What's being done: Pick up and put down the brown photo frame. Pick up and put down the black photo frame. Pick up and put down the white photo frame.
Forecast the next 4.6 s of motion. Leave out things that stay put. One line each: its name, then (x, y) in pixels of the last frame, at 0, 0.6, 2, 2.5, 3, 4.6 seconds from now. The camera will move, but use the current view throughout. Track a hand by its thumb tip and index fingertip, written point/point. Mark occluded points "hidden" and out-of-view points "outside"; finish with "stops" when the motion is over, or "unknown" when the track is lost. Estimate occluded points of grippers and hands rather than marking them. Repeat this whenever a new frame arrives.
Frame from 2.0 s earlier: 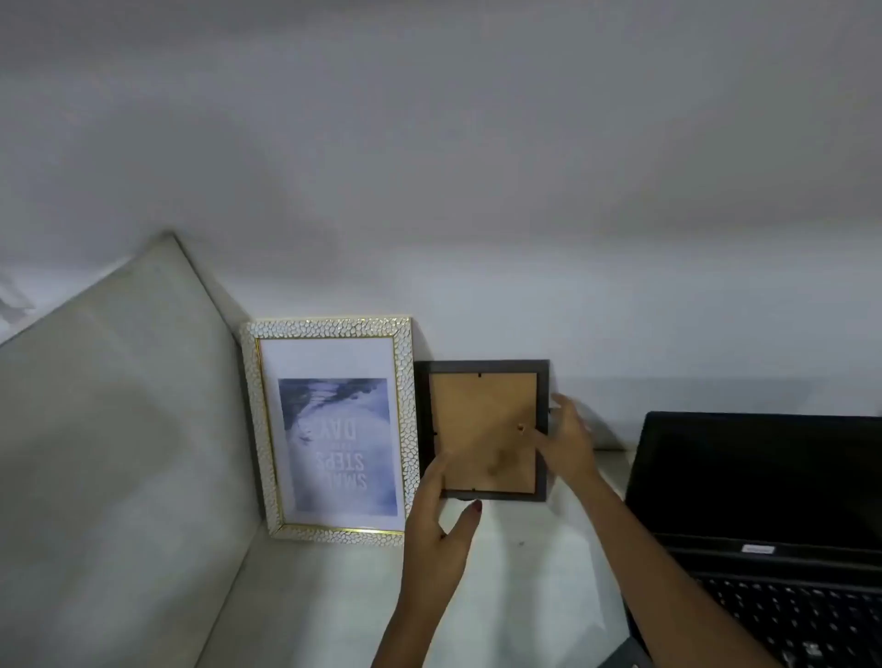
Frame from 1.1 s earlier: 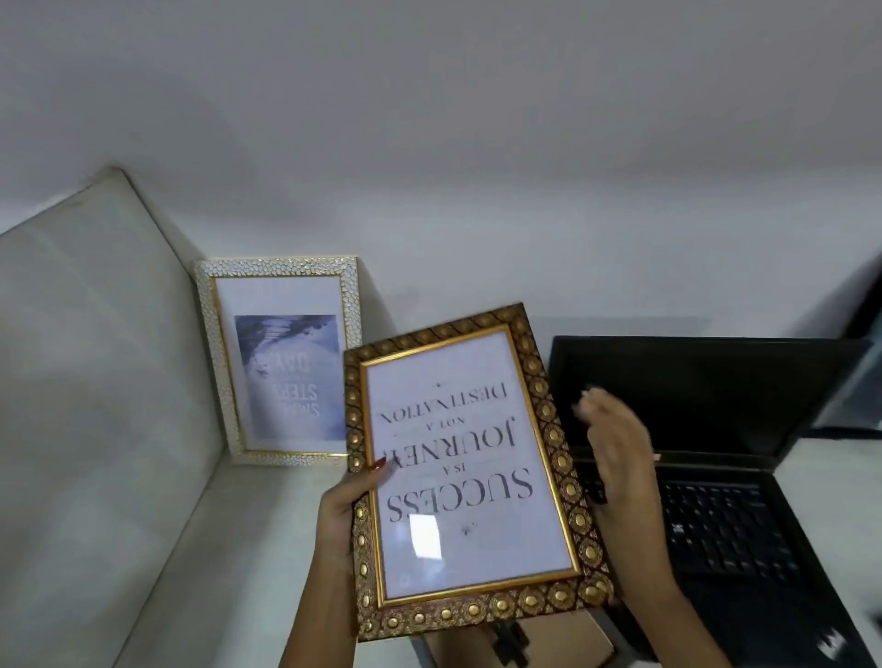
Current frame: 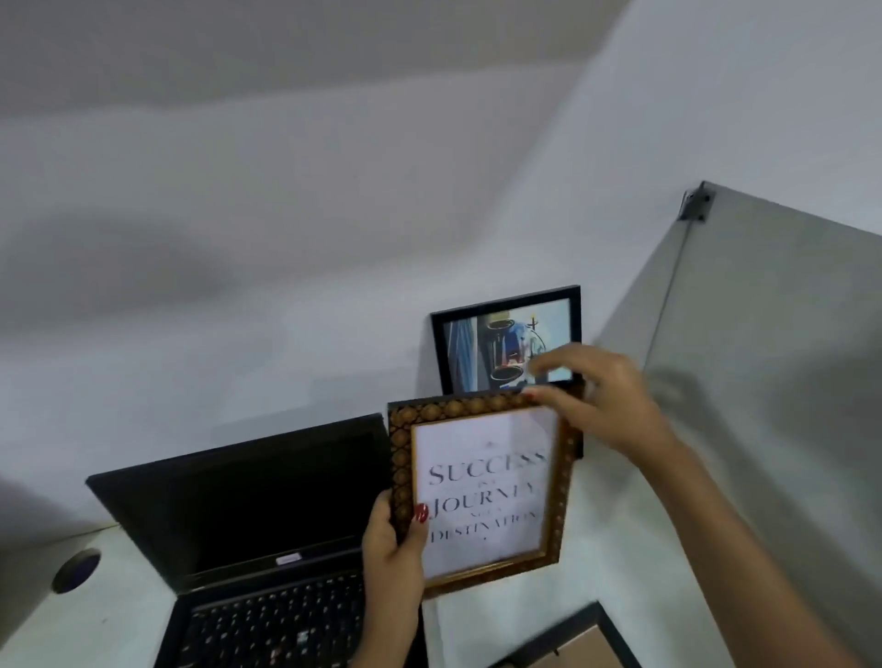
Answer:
ornate brown-gold frame with 'Success' quote: (482, 492) (504, 473) (464, 412) stops
black frame with race car photo: (510, 358) (539, 366) (549, 440) (332, 464) outside outside
left hand: (427, 505)/(425, 484) (465, 486)/(462, 467) (466, 438)/(456, 422) (151, 575)/(246, 506) outside outside
right hand: (527, 389)/(522, 358) (598, 376)/(599, 368) (646, 445)/(646, 426) (452, 529)/(514, 431) (71, 601)/(61, 585) (11, 519)/(90, 490)

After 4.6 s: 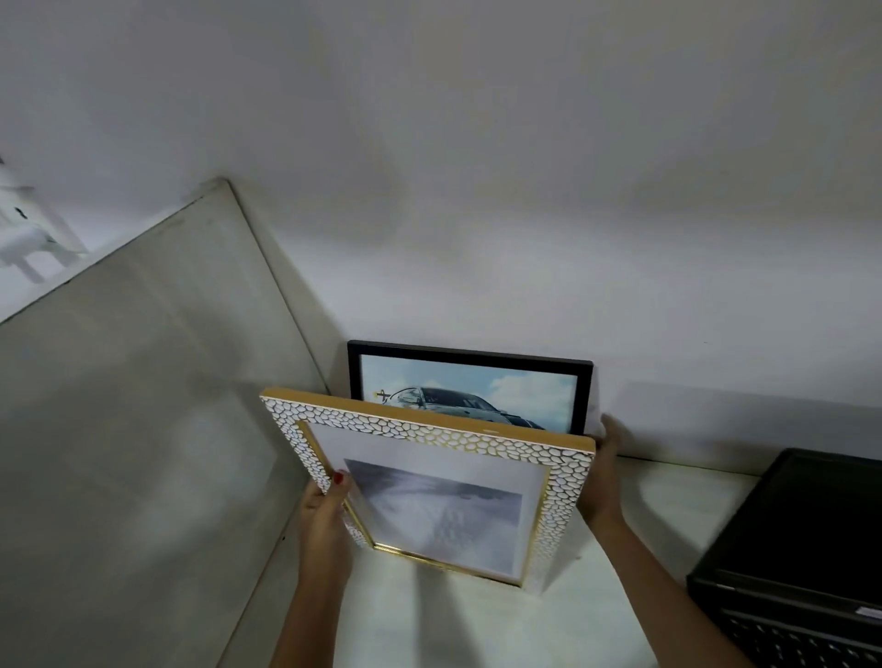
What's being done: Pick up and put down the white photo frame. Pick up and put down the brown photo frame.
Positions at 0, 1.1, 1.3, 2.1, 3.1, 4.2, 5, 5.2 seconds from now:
black frame with race car photo: (469, 406) (460, 426) stops
white patterned frame with 'Small steps' quote: (434, 493) outside outside outside outside outside stops
left hand: (349, 457)/(357, 455) outside outside outside outside outside outside outside

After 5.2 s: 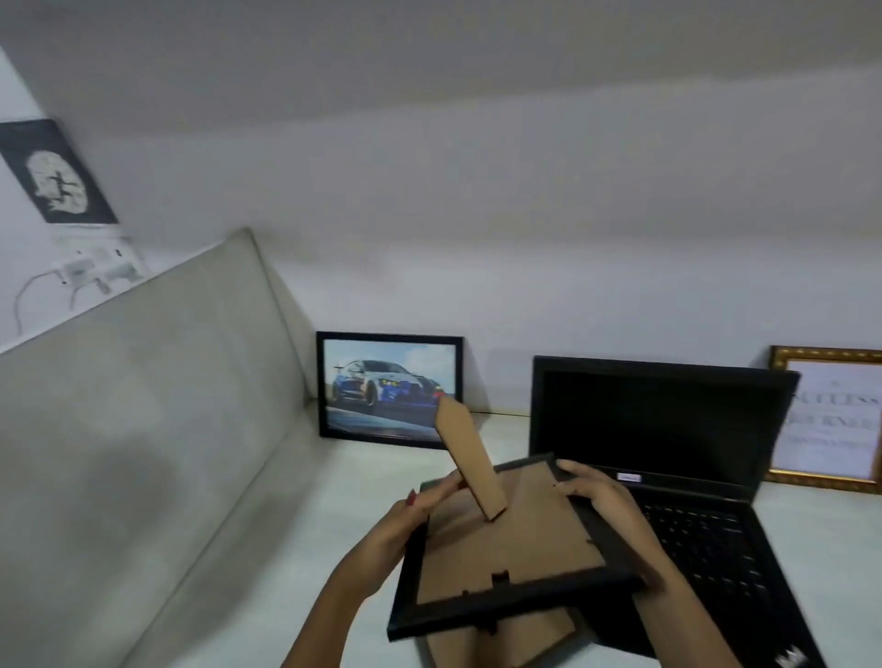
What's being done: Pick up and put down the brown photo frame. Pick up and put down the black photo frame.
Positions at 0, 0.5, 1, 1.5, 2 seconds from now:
brown frame with 'Stay focused' quote: (507, 544) (347, 510) (352, 497) stops
gray-black frame with black stand: (499, 636) (499, 636) (499, 636) (479, 624) (578, 584)
left hand: (473, 523)/(460, 491) (280, 447)/(334, 493) (283, 474)/(314, 483) (391, 599)/(393, 604) (518, 555)/(511, 537)
right hand: (560, 484)/(552, 463) (393, 512)/(398, 517) (393, 503)/(405, 496) (527, 592)/(552, 570) (659, 606)/(657, 565)

